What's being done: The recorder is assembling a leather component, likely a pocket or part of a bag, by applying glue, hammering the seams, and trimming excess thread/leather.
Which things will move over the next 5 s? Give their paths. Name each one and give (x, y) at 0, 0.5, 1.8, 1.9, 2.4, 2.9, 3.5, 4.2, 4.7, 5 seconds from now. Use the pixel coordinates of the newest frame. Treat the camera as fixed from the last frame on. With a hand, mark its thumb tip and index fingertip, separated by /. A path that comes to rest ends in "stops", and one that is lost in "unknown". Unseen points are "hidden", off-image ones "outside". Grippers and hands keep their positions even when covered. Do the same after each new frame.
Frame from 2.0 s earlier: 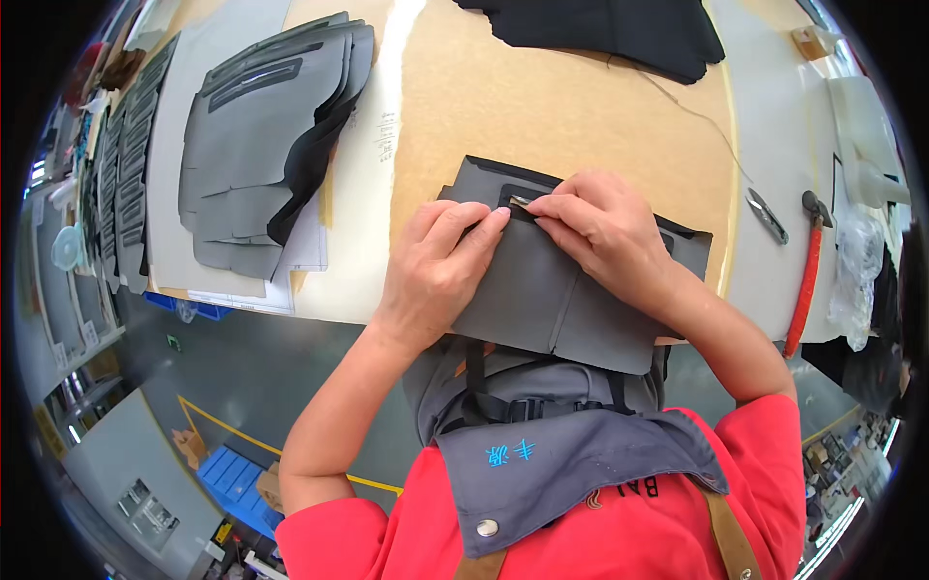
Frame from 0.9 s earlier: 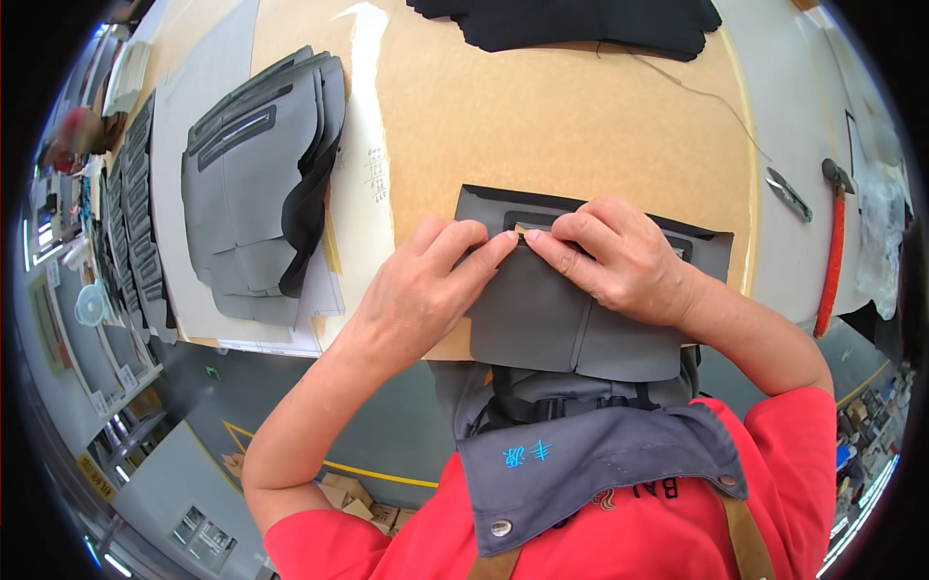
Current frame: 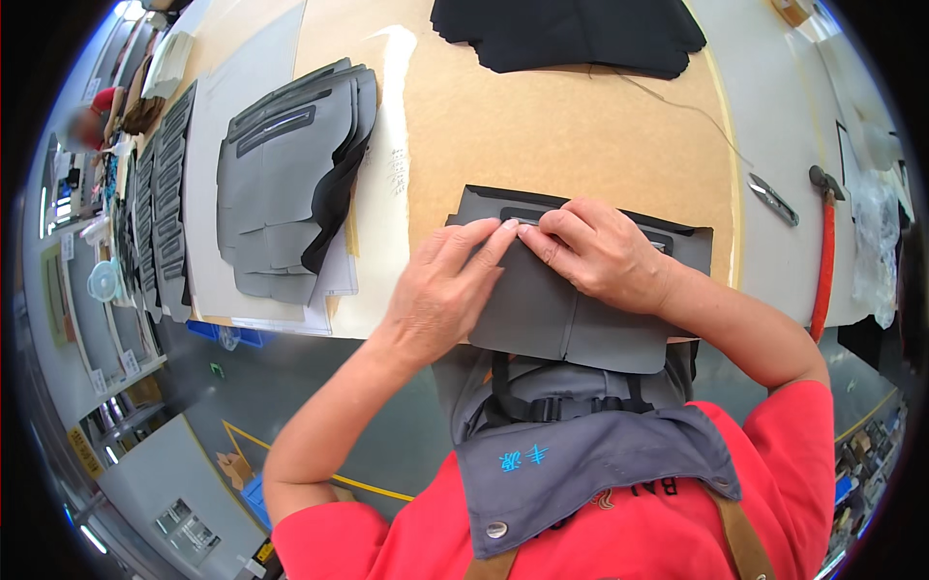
grey leather panel with black-edged slot: (575, 290) (578, 282) (572, 294) (572, 293) (568, 299) (551, 290) (547, 290) (546, 292) (532, 294) (532, 296)
left hand: (491, 272)/(513, 226) (492, 268)/(520, 226) (530, 295)/(568, 249) (532, 296)/(568, 249) (535, 300)/(568, 256) (526, 292)/(556, 247) (534, 293)/(562, 252) (546, 297)/(570, 252) (539, 300)/(574, 252) (540, 302)/(574, 258)
right hand: (560, 259)/(532, 230) (583, 254)/(558, 236) (613, 274)/(595, 254) (610, 270)/(601, 247) (616, 285)/(591, 262) (607, 271)/(579, 249) (613, 273)/(584, 250) (622, 277)/(598, 251) (625, 280)/(598, 258) (626, 288)/(601, 262)

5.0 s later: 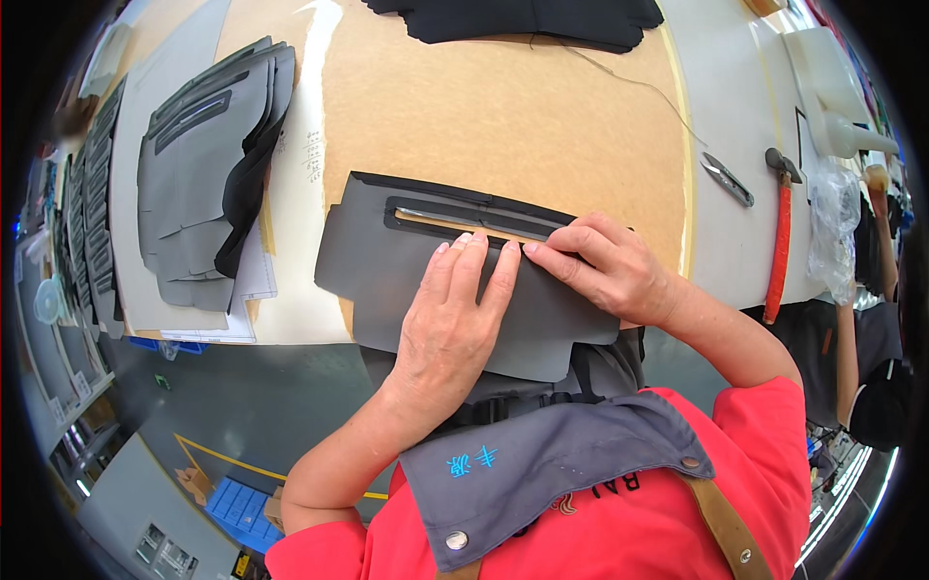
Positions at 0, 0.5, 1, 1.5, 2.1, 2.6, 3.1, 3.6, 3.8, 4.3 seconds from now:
grey leather panel with black-edged slot: (466, 286) (462, 287) (461, 286) (463, 282) (466, 282) (464, 284) (464, 283) (454, 255) (455, 205) (449, 200)
left hand: (475, 291)/(511, 243) (488, 302)/(513, 248) (502, 308)/(526, 258) (510, 308)/(540, 260) (517, 312)/(541, 261) (514, 315)/(540, 264) (510, 315)/(539, 263) (474, 297)/(529, 257) (445, 273)/(505, 251) (478, 312)/(513, 278)
right hand: (570, 273)/(542, 246) (577, 275)/(548, 246) (580, 279)/(554, 258) (578, 272)/(571, 255) (593, 298)/(574, 263) (602, 304)/(579, 266) (603, 305)/(578, 269) (604, 286)/(583, 263) (599, 263)/(576, 253) (548, 217)/(532, 193)

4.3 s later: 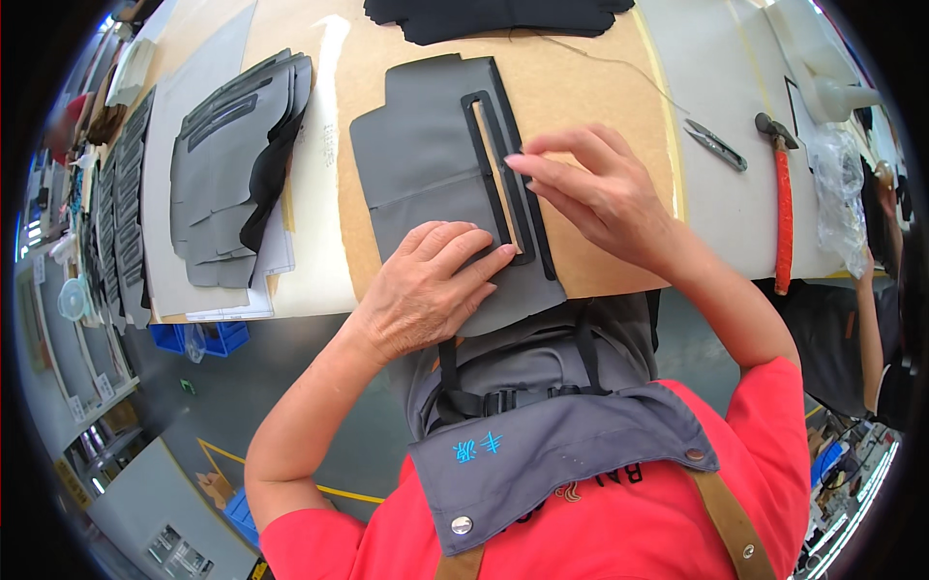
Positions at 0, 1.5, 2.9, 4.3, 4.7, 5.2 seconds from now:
grey leather panel with black-edged slot: (450, 181) (521, 149) (532, 152) (526, 161) (516, 155) (504, 157)
left hand: (482, 286)/(512, 250) (442, 256)/(441, 210) (426, 263)/(434, 213) (401, 265)/(432, 213) (427, 274)/(435, 219) (424, 287)/(423, 218)
right hand: (539, 188)/(519, 164) (508, 178)/(504, 169) (494, 233)/(449, 208) (501, 231)/(470, 209) (498, 230)/(475, 211) (496, 228)/(477, 215)

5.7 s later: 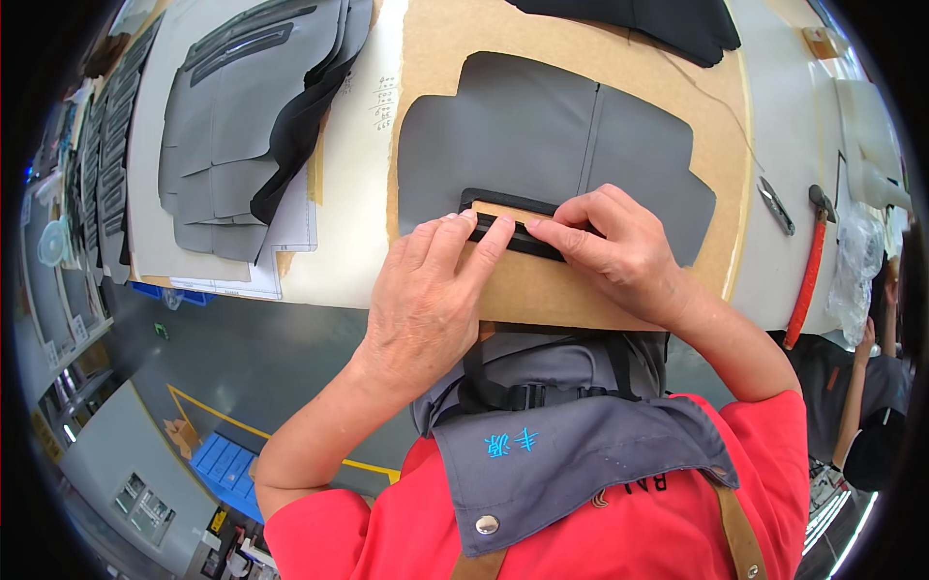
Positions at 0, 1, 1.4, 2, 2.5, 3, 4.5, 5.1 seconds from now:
grey leather panel with black-edged slot: (586, 162) (587, 167) (588, 168) (587, 174) (588, 174) (587, 175) (585, 181) (584, 185)
left hand: (470, 282)/(501, 217) (483, 286)/(520, 222) (478, 286)/(529, 233) (488, 290)/(536, 233) (484, 290)/(547, 240) (484, 295)/(553, 244) (499, 296)/(551, 250) (481, 297)/(552, 253)
right hand: (570, 241)/(536, 219) (575, 244)/(563, 225) (584, 259)/(562, 235) (585, 249)/(579, 234) (596, 259)/(574, 240) (594, 271)/(572, 242) (599, 279)/(575, 248) (603, 268)/(590, 246)

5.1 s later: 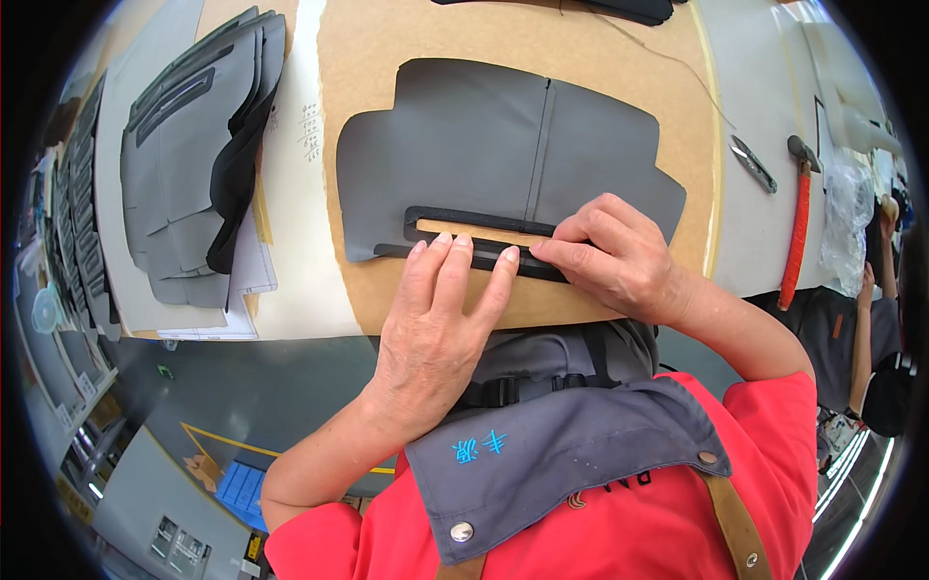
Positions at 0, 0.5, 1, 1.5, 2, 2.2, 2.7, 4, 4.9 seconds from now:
left hand: (447, 306)/(511, 252) (443, 305)/(510, 254) (436, 305)/(503, 253) (482, 301)/(509, 247) (473, 297)/(512, 248) (474, 298)/(511, 247) (470, 298)/(524, 247) (497, 304)/(538, 256) (507, 307)/(557, 259)
right hand: (569, 258)/(550, 239) (569, 270)/(540, 248) (569, 269)/(540, 250) (562, 266)/(543, 247) (577, 264)/(557, 247) (578, 270)/(551, 251) (579, 266)/(562, 245) (594, 274)/(571, 256) (594, 267)/(586, 257)

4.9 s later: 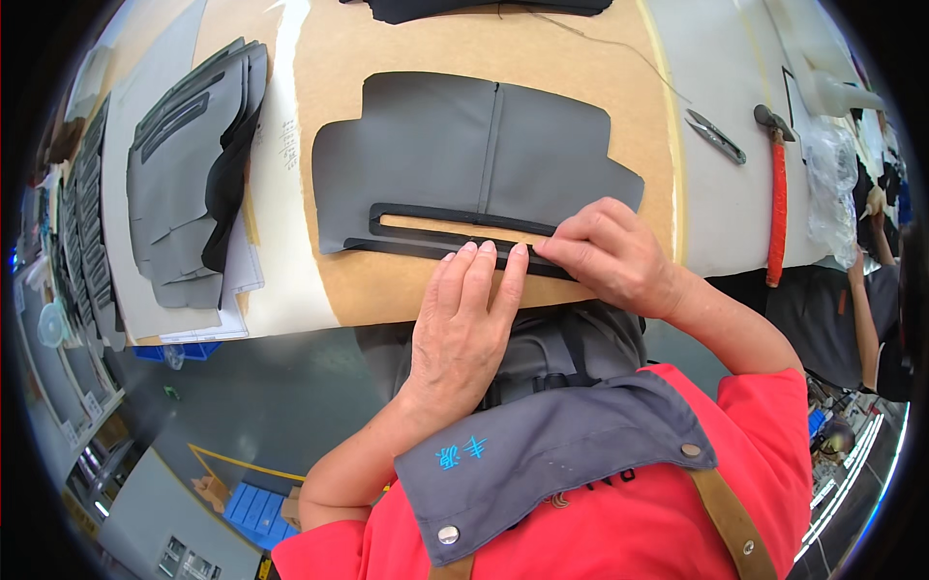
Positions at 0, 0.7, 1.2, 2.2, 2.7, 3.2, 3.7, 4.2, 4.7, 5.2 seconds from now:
grey leather panel with black-edged slot: (486, 171) (485, 171) (484, 175) (484, 174) (498, 169) (509, 170) (509, 171) (508, 170) (505, 174) (504, 176)
left hand: (478, 299)/(521, 247) (488, 301)/(530, 248) (502, 298)/(522, 249) (485, 307)/(523, 254) (503, 308)/(538, 254) (446, 292)/(478, 242) (434, 300)/(478, 244) (433, 302)/(477, 243) (437, 315)/(480, 252) (423, 298)/(472, 248)
right hand: (560, 254)/(548, 242) (566, 257)/(561, 245) (590, 273)/(562, 253) (583, 278)/(554, 258) (581, 266)/(560, 251) (527, 261)/(505, 237) (533, 266)/(504, 238) (537, 270)/(506, 244) (538, 272)/(502, 245) (538, 274)/(498, 250)

